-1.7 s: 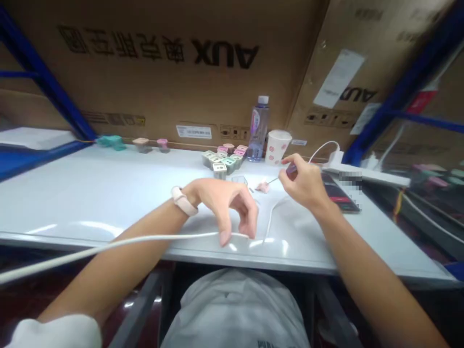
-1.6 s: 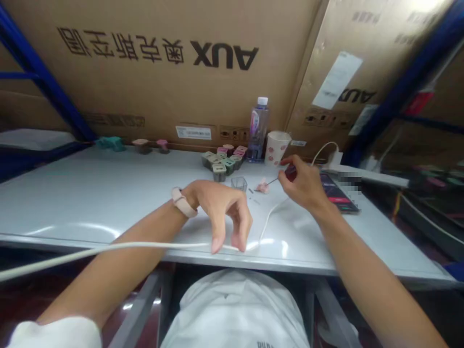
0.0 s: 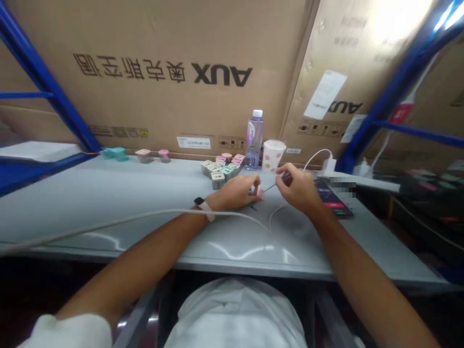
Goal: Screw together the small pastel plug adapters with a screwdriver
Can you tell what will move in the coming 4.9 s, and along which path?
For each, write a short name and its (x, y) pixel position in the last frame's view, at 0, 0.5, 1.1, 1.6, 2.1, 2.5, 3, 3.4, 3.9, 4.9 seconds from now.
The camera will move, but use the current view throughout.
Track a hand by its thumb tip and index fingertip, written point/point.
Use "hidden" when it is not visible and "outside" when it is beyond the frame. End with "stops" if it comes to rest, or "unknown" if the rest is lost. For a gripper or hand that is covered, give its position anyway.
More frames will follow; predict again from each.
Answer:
small purple-handled screwdriver: (280, 181) (287, 171) (288, 170) (288, 170) (277, 184) (271, 184) (268, 185) (269, 188) (266, 189) (264, 188)
pastel pink adapter cap: (258, 193) (253, 176) (253, 176) (253, 176) (248, 176) (248, 178) (248, 180) (248, 180) (248, 181) (244, 179)
left hand: (261, 198)/(261, 188) (254, 186)/(252, 172) (254, 186)/(252, 171) (253, 185)/(250, 171) (252, 187)/(248, 173) (253, 172)/(244, 170) (252, 171)/(246, 170) (253, 172)/(246, 169) (253, 175)/(249, 174) (249, 177)/(248, 176)
right hand: (278, 178)/(277, 176) (283, 167)/(284, 170) (283, 167)/(285, 170) (283, 167)/(283, 171) (273, 184)/(272, 192) (264, 182)/(274, 194) (262, 183)/(271, 197) (262, 185)/(271, 199) (261, 189)/(273, 202) (258, 186)/(267, 199)

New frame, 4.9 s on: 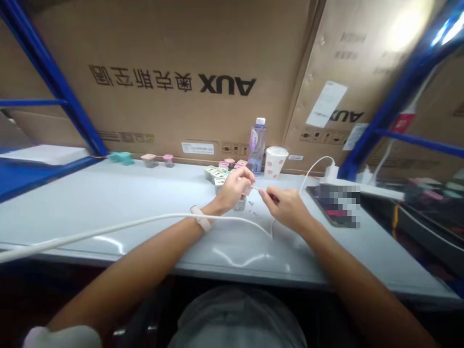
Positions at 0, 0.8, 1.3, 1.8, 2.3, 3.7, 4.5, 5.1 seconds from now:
small purple-handled screwdriver: (267, 194) (269, 182) (263, 194) (272, 193) (269, 198) (275, 193) (276, 196) (280, 197)
left hand: (252, 183)/(251, 183) (246, 172)/(244, 178) (257, 181)/(253, 190) (248, 182)/(245, 189) (246, 207)/(241, 211) (251, 206)/(254, 204) (261, 215)/(257, 211) (252, 213)/(252, 214)
right hand: (261, 193)/(270, 206) (268, 187)/(274, 197) (252, 194)/(254, 195) (266, 194)/(269, 199) (263, 199)/(269, 207) (270, 184)/(276, 192) (272, 186)/(278, 196) (275, 186)/(281, 197)

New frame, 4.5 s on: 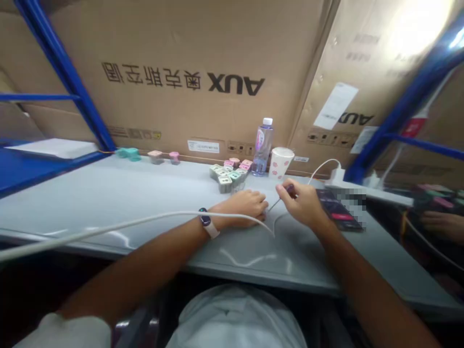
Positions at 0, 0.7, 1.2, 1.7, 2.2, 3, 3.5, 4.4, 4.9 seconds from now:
left hand: (265, 216)/(261, 211) (256, 213)/(255, 214) (257, 216)/(258, 218) (261, 212)/(261, 214) (254, 213)/(255, 208) (254, 216)/(254, 210) (255, 215)/(255, 210) stops
right hand: (278, 187)/(283, 197) (281, 187)/(286, 198) (281, 186)/(287, 198) (279, 189)/(283, 200) (275, 186)/(279, 198) (274, 188)/(280, 199) (271, 186)/(277, 199) (273, 183)/(278, 192) (270, 189)/(273, 195)

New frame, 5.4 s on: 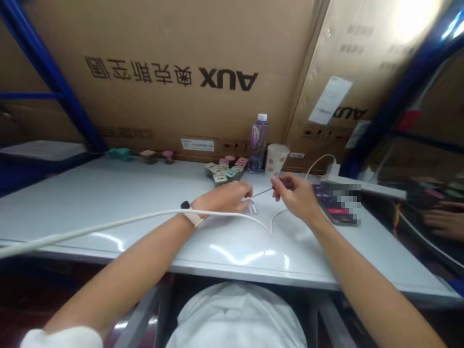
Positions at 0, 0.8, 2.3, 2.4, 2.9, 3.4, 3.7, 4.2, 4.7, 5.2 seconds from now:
small purple-handled screwdriver: (273, 188) (275, 187) (276, 187) (276, 189) (272, 195) (270, 196) (268, 196) (265, 189) stops
left hand: (249, 201)/(250, 200) (250, 199)/(249, 201) (252, 199)/(251, 199) (251, 203)/(252, 199) (248, 214)/(250, 210) (250, 213)/(251, 212) stops
right hand: (270, 179)/(275, 189) (274, 176)/(277, 186) (275, 176)/(279, 187) (273, 178)/(278, 189) (268, 184)/(273, 195) (266, 187)/(272, 196) (260, 188)/(265, 193) (262, 190)/(265, 191) (260, 191)/(265, 190) (260, 191)/(269, 191)

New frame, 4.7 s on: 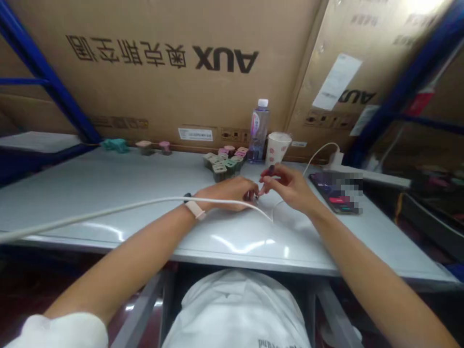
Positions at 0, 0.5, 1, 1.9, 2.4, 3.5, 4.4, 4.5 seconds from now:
clear plastic adapter housing: (251, 196) (252, 196) (253, 196) (251, 196) (245, 192) stops
left hand: (252, 204)/(254, 202) (252, 203)/(253, 202) (252, 203)/(254, 201) (252, 203)/(254, 201) (248, 203)/(252, 191) (244, 191)/(249, 192) stops

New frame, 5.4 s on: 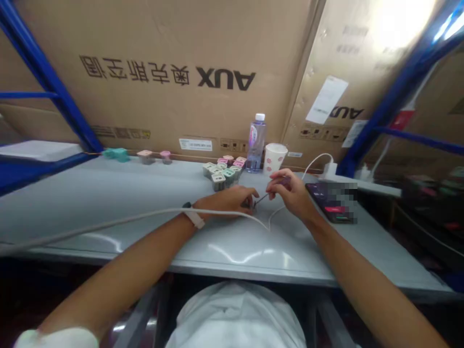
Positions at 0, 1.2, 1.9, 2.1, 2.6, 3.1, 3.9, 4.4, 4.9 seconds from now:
left hand: (251, 213)/(260, 200) (251, 214)/(255, 209) stops
right hand: (270, 185)/(274, 178) (268, 189)/(270, 183) (263, 194)/(264, 187) (263, 197)/(263, 190) (264, 198)/(263, 191) (264, 198)/(263, 191) (263, 195)/(263, 189) stops

